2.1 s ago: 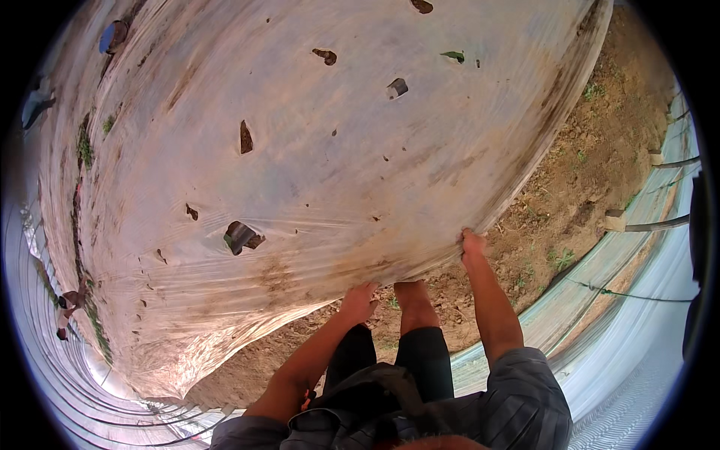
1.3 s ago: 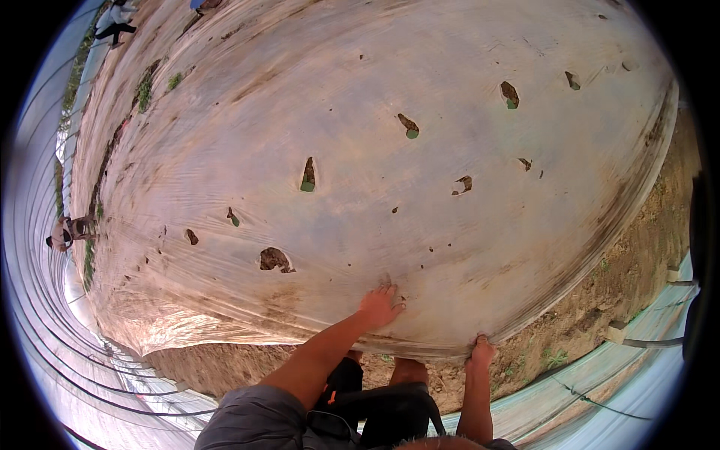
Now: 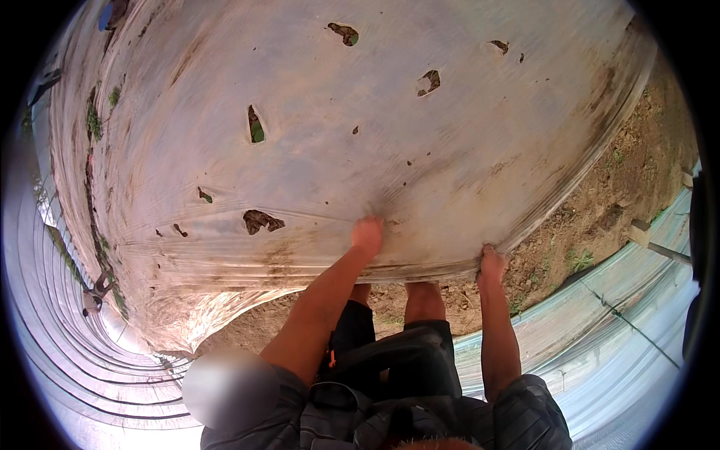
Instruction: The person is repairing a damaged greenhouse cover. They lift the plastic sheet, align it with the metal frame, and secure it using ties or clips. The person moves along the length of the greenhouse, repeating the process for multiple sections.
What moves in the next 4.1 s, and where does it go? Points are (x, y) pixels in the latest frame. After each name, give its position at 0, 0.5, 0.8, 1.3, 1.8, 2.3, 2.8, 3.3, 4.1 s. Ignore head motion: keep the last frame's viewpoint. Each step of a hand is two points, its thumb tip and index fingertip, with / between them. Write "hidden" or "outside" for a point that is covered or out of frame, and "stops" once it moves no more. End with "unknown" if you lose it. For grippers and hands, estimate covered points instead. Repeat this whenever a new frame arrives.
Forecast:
large dirty translucent plastic sheet: (321, 141) (327, 133) (327, 135) (327, 116) (338, 108) (354, 108) (421, 133) (424, 143) (416, 173)
left hand: (379, 225)/(379, 224) (375, 226)/(378, 221) (378, 228)/(380, 218) (397, 222)/(398, 215) (389, 206)/(388, 202) (414, 191)/(404, 186) (398, 168)/(398, 148) (439, 204)/(435, 199) (401, 148)/(396, 143)
right hand: (486, 243)/(485, 248) (479, 240)/(477, 241) (474, 234)/(472, 235) (459, 209)/(458, 217) (455, 201)/(458, 209) (456, 211)/(455, 214) (479, 231)/(477, 229) (451, 234)/(453, 226) (461, 247)/(466, 234)

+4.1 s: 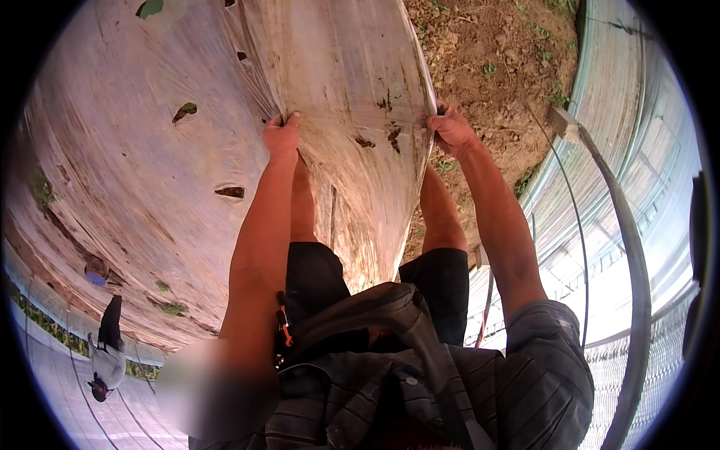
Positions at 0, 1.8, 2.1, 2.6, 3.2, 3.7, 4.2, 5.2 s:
large dirty translucent plastic sheet: (321, 118) (333, 120) (335, 120) (335, 120) (336, 134) (328, 135) (329, 146) (324, 148)
left hand: (296, 113)/(291, 112) (290, 113)/(285, 115) (287, 113)/(282, 115) (287, 112)/(282, 117) (280, 103)/(278, 107) (394, 158)/(387, 145) (402, 165)/(406, 168) (376, 150)/(373, 155)
right hand: (423, 122)/(418, 104) (442, 111)/(437, 110) (437, 108)/(437, 102) (455, 98)/(456, 95) (462, 94)/(457, 95) (412, 138)/(407, 135) (404, 170)/(397, 168) (407, 165)/(406, 169)

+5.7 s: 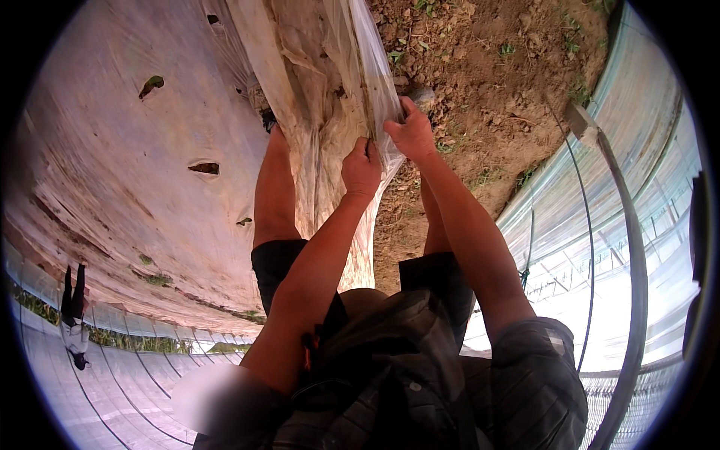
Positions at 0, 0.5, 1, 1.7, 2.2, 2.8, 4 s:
large dirty translucent plastic sheet: (304, 112) (307, 98) (285, 82) (283, 77) (285, 77) (284, 92) (303, 92)
left hand: (372, 142)/(369, 147) (380, 147)/(373, 153) (373, 37)/(371, 34) (370, 8)/(374, 25) (412, 39)/(399, 43) (266, 149)/(264, 150) (458, 158)/(447, 143)
right hand: (392, 118)/(392, 106) (428, 67)/(422, 67) (401, 54)/(391, 45) (413, 32)/(402, 38) (454, 42)/(448, 39) (486, 68)/(484, 73) (493, 146)/(491, 145)

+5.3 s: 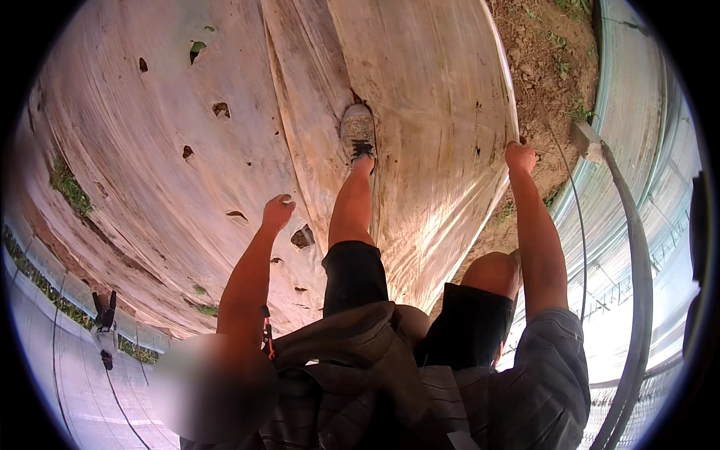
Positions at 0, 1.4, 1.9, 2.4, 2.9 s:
large dirty translucent plastic sheet: (304, 141) (447, 146) (470, 140) (467, 141) (471, 146)
left hand: (294, 203)/(290, 197) (540, 137)/(540, 131) (556, 138)/(553, 127) (551, 135)/(545, 123) (562, 146)/(557, 138)
right hand: (513, 142)/(517, 138) (532, 169)/(530, 167) (536, 167)/(543, 163) (541, 160)/(539, 160) (554, 161)/(552, 158)

